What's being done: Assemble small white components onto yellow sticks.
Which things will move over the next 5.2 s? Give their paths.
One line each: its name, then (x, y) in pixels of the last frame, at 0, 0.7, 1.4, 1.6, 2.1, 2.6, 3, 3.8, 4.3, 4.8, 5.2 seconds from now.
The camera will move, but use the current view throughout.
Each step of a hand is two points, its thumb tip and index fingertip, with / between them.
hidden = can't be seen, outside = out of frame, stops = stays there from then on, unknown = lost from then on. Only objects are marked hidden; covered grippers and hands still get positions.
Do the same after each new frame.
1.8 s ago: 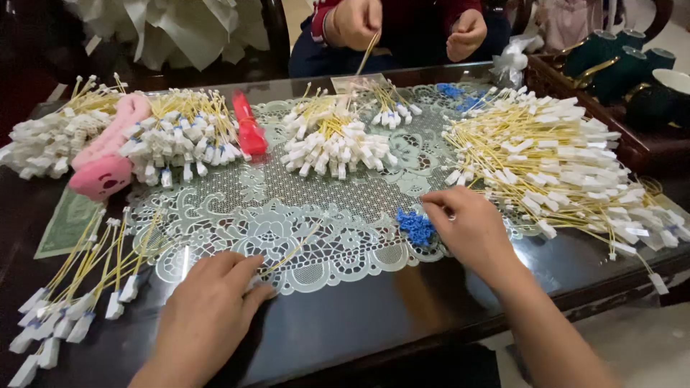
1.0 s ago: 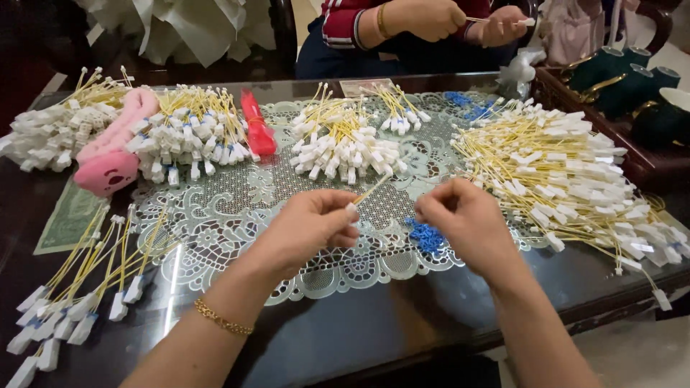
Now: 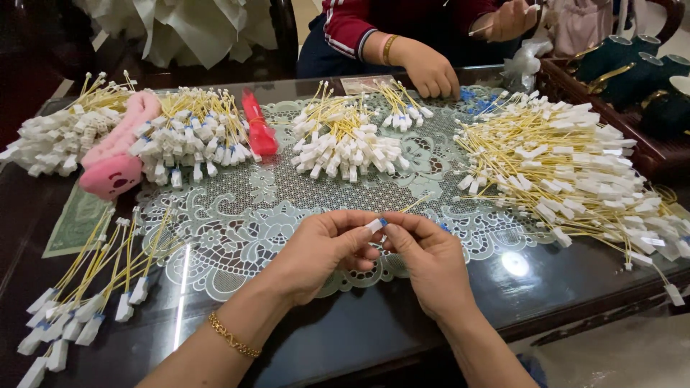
yellow wire with white connector: (385, 221) (393, 217) (129, 272) (146, 267) (149, 262) (149, 262) (149, 262) (149, 262) hidden hidden hidden
small bunch of yellow wires with white connectors: hidden hidden hidden hidden hidden (321, 119) (324, 127) (332, 230) stops
yellow wire with white connector: hidden hidden hidden hidden hidden hidden hidden hidden hidden (300, 238) (285, 232)
left hand: (376, 230)/(382, 219) (372, 227)/(384, 219) (112, 265)/(113, 254) (117, 280)/(111, 270) (275, 245)/(273, 244) (284, 250)/(288, 240) (285, 243)/(287, 239) (253, 226)/(268, 196) (268, 245)/(276, 228) (299, 248)/(293, 236) (282, 246)/(279, 225)
right hand: (390, 228)/(387, 215) (384, 235)/(377, 222) (474, 231)/(469, 219) (455, 234)/(446, 223) (378, 136)/(373, 129) (317, 102)/(278, 106) (305, 120)/(296, 121) (323, 224)/(306, 222) (372, 227)/(327, 212) (461, 240)/(450, 225) (463, 235)/(457, 223)

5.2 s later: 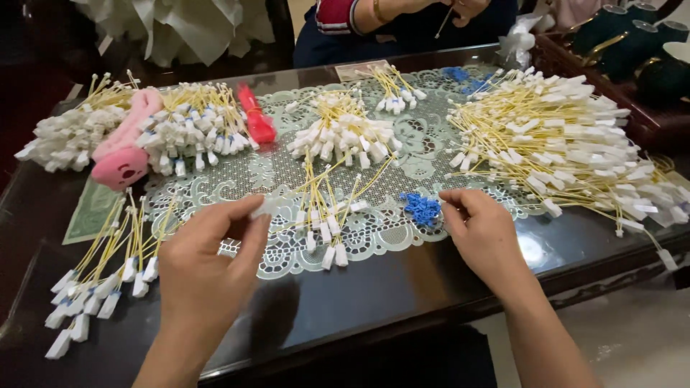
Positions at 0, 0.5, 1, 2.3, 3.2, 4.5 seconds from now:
yellow wire with white connector: (267, 205) (299, 217) (310, 222) (359, 266) (352, 264) hidden
left hand: (264, 217)/(261, 199) (293, 239)/(293, 227) (299, 233)/(304, 228) (341, 267)/(347, 268) (331, 266)/(339, 262) (225, 257)/(219, 244)
right hand: (447, 208)/(442, 198) (403, 191)/(409, 189) (402, 186)/(400, 187) (368, 277)/(370, 250) (363, 285)/(369, 247) (380, 243)/(373, 233)

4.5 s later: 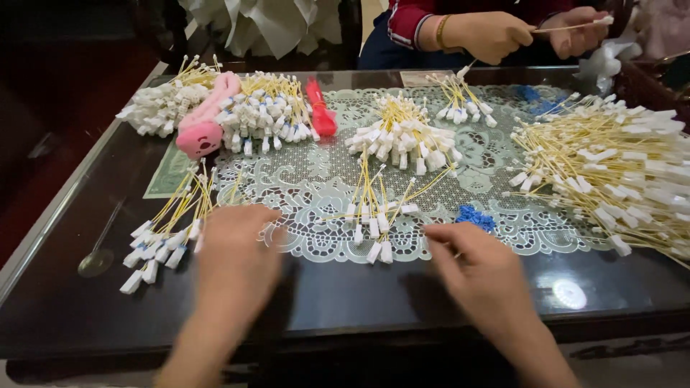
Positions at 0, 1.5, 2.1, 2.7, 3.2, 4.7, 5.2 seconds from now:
yellow wire with white connector: hidden (405, 228) (398, 230) (428, 227) (439, 232) (436, 247) (434, 255)
left hand: (282, 232)/(279, 219) (398, 246)/(404, 254) (373, 258)/(381, 253) (395, 266)/(401, 257) (406, 267)/(413, 257) (407, 276)/(410, 264) (397, 270)/(411, 263)
right hand: (430, 245)/(425, 234) (408, 280)/(405, 253) (515, 229)/(499, 216) (514, 243)/(503, 230) (500, 240)/(499, 235) (421, 270)/(412, 263) (418, 277)/(410, 265)

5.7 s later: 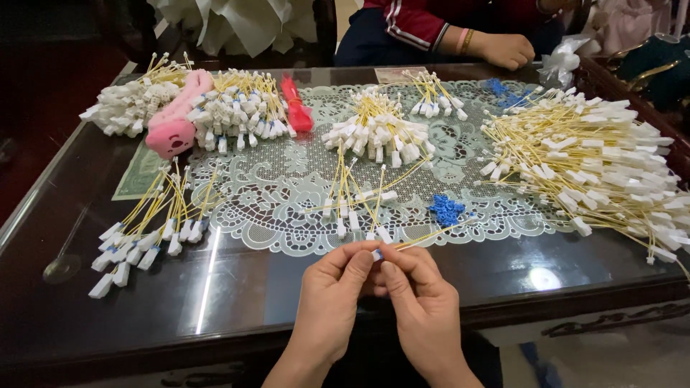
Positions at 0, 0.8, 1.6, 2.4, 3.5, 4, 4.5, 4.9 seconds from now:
yellow wire with white connector: (410, 244) (177, 198) hidden hidden hidden hidden hidden hidden
yellow wire with white connector: hidden hidden hidden hidden hidden (372, 169) (404, 176) (439, 229)
left hand: (370, 253)/(383, 246) (170, 206)/(166, 195) (197, 237)/(202, 244) (375, 260)/(351, 252) (355, 205)/(348, 202) (348, 188)/(345, 190) (356, 208)/(352, 200) (377, 222)/(375, 221)
right hand: (389, 269)/(378, 253) (448, 262)/(441, 249) (440, 275)/(431, 260) (374, 211)/(388, 222) (378, 182)/(392, 195) (384, 178)/(399, 172) (415, 179)/(415, 164) (439, 236)/(454, 228)

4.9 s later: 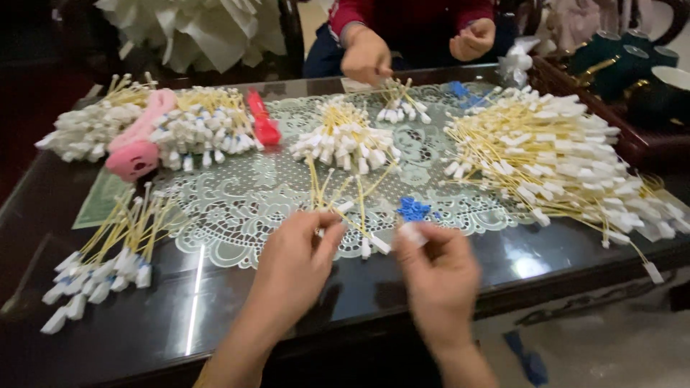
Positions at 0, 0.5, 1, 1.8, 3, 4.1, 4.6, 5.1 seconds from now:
yellow wire with white connector: (401, 231) (330, 244) (354, 235) (368, 245) (370, 242) (373, 209) (380, 242) (376, 272)
tiny blue plastic clip: hidden hidden hidden (377, 260) (369, 255) (370, 218) (373, 263) (367, 290)
left hand: (341, 228)/(340, 228) (333, 247)/(341, 246) (352, 256)/(350, 247) (350, 267)/(353, 254) (361, 276)/(363, 251) (364, 237)/(362, 213) (366, 289)/(371, 257) (361, 317)/(367, 281)
right hand: (402, 238)/(416, 229) (444, 231)/(441, 219) (434, 213)/(437, 217) (384, 265)/(378, 254) (379, 261)/(366, 251) (378, 226)/(371, 215) (386, 271)/(377, 252) (379, 300)/(369, 274)

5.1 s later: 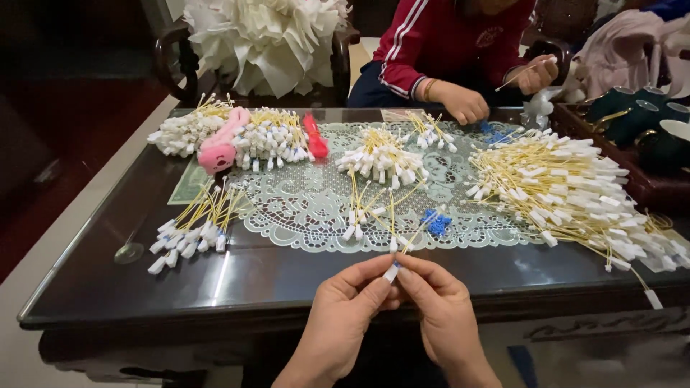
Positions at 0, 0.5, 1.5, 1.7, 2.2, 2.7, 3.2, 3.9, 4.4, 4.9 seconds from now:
yellow wire with white connector: (404, 252) (396, 262) (391, 270) (389, 270) (384, 273) (390, 271) (373, 269) (239, 223) stops
yellow wire with white connector: hidden hidden hidden hidden hidden hidden hidden hidden (321, 215) (342, 247)
tiny blue plastic clip: (396, 265) (387, 276) (382, 280) (381, 282) (378, 281) (383, 280) hidden hidden hidden hidden
left hand: (390, 281)/(396, 258) (375, 290)/(386, 268) (369, 293)/(377, 275) (370, 294)/(378, 278) (366, 293)/(373, 278) (374, 293)/(380, 273) (358, 288)/(362, 272) (325, 242)/(320, 226) (319, 222)/(325, 208) (338, 271)/(339, 253)
right hand: (404, 275)/(397, 256) (397, 287)/(387, 268) (388, 289)/(384, 275) (389, 294)/(380, 274) (386, 293)/(374, 282) (390, 290)/(378, 278) (374, 289)/(359, 275) (397, 233)/(396, 224) (405, 247)/(397, 240) (467, 227)/(455, 216)

